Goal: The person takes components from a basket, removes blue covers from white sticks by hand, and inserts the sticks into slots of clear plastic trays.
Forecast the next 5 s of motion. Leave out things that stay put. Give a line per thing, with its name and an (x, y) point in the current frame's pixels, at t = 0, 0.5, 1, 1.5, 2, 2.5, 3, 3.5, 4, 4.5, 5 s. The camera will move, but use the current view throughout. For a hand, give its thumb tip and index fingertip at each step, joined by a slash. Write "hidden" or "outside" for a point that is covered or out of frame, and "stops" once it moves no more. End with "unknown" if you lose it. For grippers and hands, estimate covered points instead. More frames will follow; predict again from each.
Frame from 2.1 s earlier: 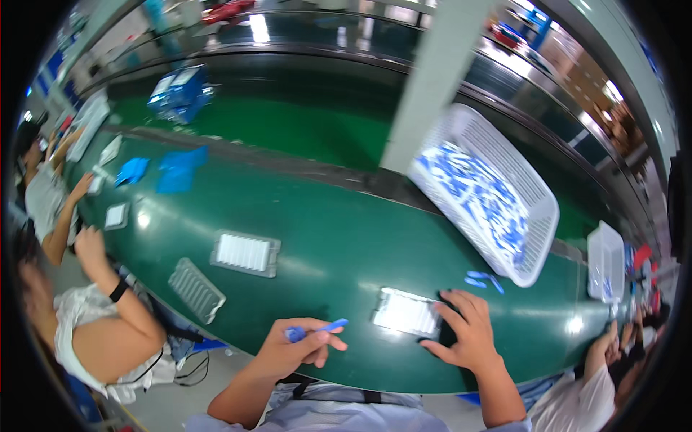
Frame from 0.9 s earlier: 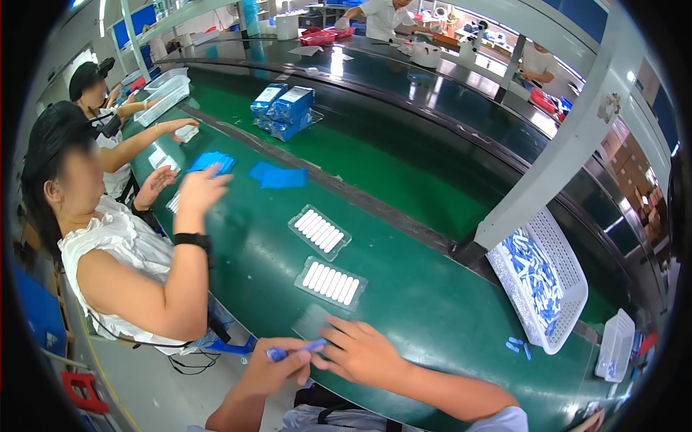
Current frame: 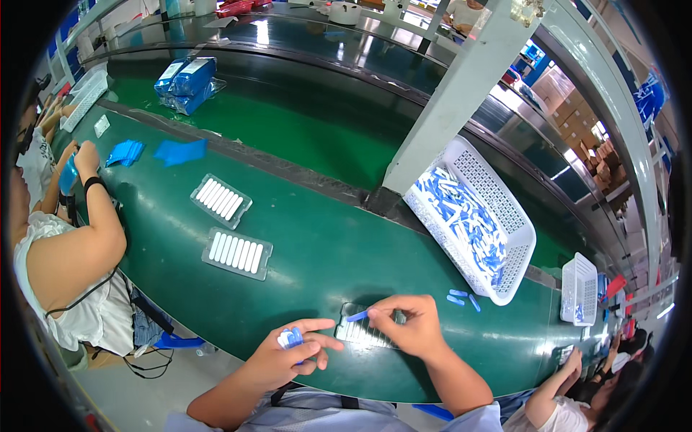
bunch of blue and white sticks: (291, 339) (289, 343) (318, 355) (296, 349) (316, 362) (309, 358) (319, 364) (326, 361) (317, 359) (319, 361) (332, 371)
blue and white stick: hidden hidden hidden hidden (356, 342) (366, 326) stops
left hand: (319, 344)/(331, 325) (310, 349)/(331, 335) (339, 364)/(359, 357) (317, 363)/(337, 346) (338, 374)/(361, 365) (328, 370)/(350, 363) (338, 376)/(357, 374) (342, 372)/(362, 368) (334, 368)/(349, 369) (332, 366)/(351, 368) (349, 377)/(365, 381)
right hand: (372, 314)/(371, 311) (358, 322)/(355, 309) (339, 351)/(339, 345) (368, 353)/(363, 338) (368, 348)/(371, 338) (376, 348)/(376, 330) (387, 349)/(392, 338) (373, 364)/(372, 344) (396, 326)/(393, 324) (381, 327)/(380, 297) (407, 328)/(405, 329)

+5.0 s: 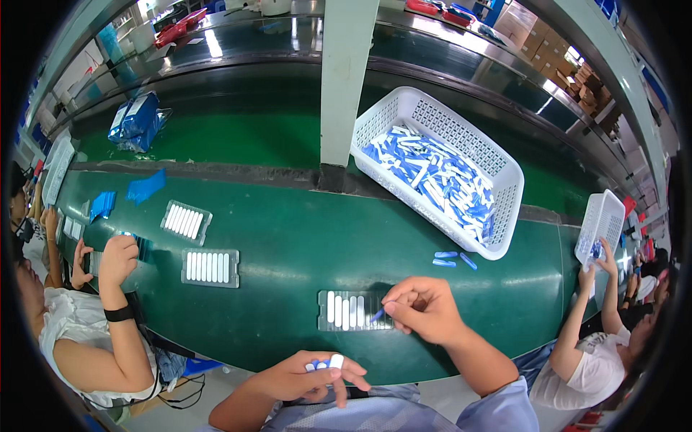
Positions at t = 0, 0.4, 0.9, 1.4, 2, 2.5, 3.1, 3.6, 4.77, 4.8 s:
clear plastic slotted tray: (355, 310) (355, 310) (355, 310) (355, 310) (355, 310) (355, 310) (355, 310) (355, 310) (313, 257) (302, 253)
clear plastic slotted tray: hidden (177, 317) (177, 317) (177, 317) (177, 317) (177, 317) (177, 317) (177, 317) (141, 303) (144, 303)
bunch of blue and white sticks: (324, 365) (318, 338) (332, 349) (319, 339) (336, 344) (325, 339) (319, 336) (333, 349) (184, 309) (179, 307)
blue and white stick: (331, 307) (331, 307) (331, 307) (331, 307) (331, 307) (331, 307) (331, 307) (331, 307) (286, 254) (276, 249)
blue and white stick: (338, 311) (338, 311) (338, 311) (338, 311) (338, 311) (338, 311) (338, 311) (338, 311) (292, 256) (282, 251)
blue and white stick: (346, 314) (346, 314) (346, 314) (346, 314) (346, 314) (346, 314) (346, 314) (346, 314) (302, 256) (292, 251)
blue and white stick: (353, 311) (353, 311) (353, 311) (353, 311) (353, 311) (353, 311) (353, 311) (353, 311) (311, 257) (301, 252)
blue and white stick: (360, 311) (360, 311) (360, 311) (360, 311) (360, 311) (360, 311) (360, 311) (360, 311) (317, 258) (308, 254)
blue and white stick: (377, 315) (370, 315) (371, 311) (371, 311) (371, 311) (371, 311) (371, 311) (371, 311) (318, 262) (307, 256)
blue and white stick: hidden hidden hidden hidden hidden (369, 319) (376, 310) (376, 309) (330, 262) (319, 256)
left hand: (340, 369)/(362, 370) (317, 339)/(331, 314) (330, 354)/(347, 326) (331, 339)/(359, 334) (349, 347)/(362, 349) (345, 338)/(355, 335) (335, 336)/(344, 333) (360, 353)/(368, 353) (190, 311)/(189, 297) (181, 309)/(178, 294)
right hand: (388, 308)/(388, 309) (372, 311)/(362, 291) (375, 312)/(369, 299) (381, 323)/(375, 314) (372, 332)/(358, 323) (384, 317)/(380, 313) (380, 338)/(380, 314) (371, 334)/(368, 333) (336, 284)/(338, 247) (325, 274)/(327, 238)

